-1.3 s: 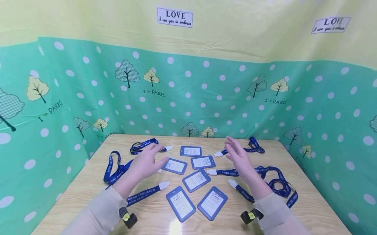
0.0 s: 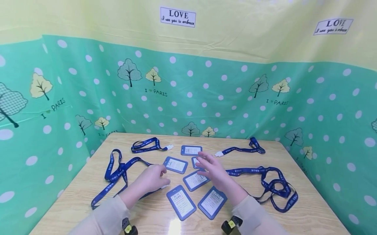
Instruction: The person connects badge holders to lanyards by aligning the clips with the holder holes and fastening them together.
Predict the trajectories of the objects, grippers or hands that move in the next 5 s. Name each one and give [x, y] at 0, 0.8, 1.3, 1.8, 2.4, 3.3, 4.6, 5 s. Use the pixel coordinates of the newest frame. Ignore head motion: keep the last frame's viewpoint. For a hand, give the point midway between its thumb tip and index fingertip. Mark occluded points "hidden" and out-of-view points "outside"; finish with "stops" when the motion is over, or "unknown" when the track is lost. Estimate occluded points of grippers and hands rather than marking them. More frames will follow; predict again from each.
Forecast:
left hand: [165, 179] [164, 186] [164, 186] [162, 186] [157, 189] [151, 194] stops
right hand: [197, 156] [187, 163] [184, 166] [178, 169] [173, 175] [164, 182] [174, 174] [179, 177]

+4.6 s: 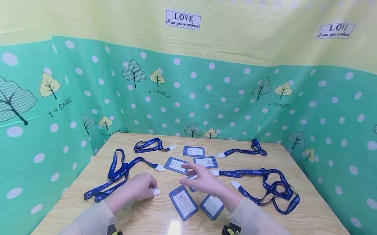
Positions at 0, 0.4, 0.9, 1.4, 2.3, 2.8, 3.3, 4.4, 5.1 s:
right hand: [177, 174] [181, 177] [181, 192] [182, 203] [180, 210] stops

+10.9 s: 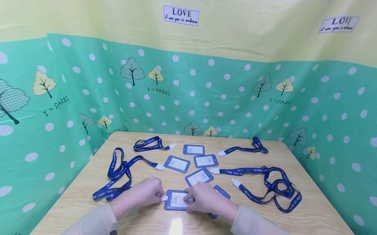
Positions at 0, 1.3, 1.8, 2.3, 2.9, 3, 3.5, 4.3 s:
left hand: [161, 202] [161, 204] [163, 201] [169, 184] [170, 164] [171, 163] [168, 156] [165, 156]
right hand: [180, 208] [180, 208] [182, 208] [184, 190] [190, 162] [190, 160] [187, 153] [185, 148]

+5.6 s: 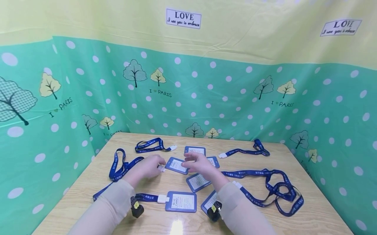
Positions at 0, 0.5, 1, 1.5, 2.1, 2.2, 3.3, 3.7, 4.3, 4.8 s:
left hand: [161, 169] [161, 170] [159, 171] [156, 173] [154, 175] stops
right hand: [180, 160] [179, 161] [177, 163] [172, 168] [168, 173] [168, 173] [177, 159] [177, 159] [175, 166] [176, 170]

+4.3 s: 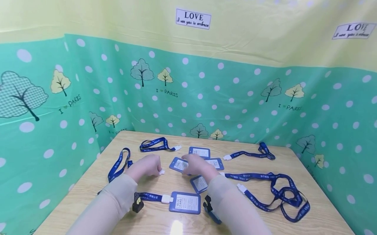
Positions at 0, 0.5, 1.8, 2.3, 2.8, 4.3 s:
blue badge holder: [181, 166] [181, 166] [181, 169] [180, 174] stops
right hand: [179, 166] [180, 170] [182, 176] [181, 180] [181, 182] [181, 183]

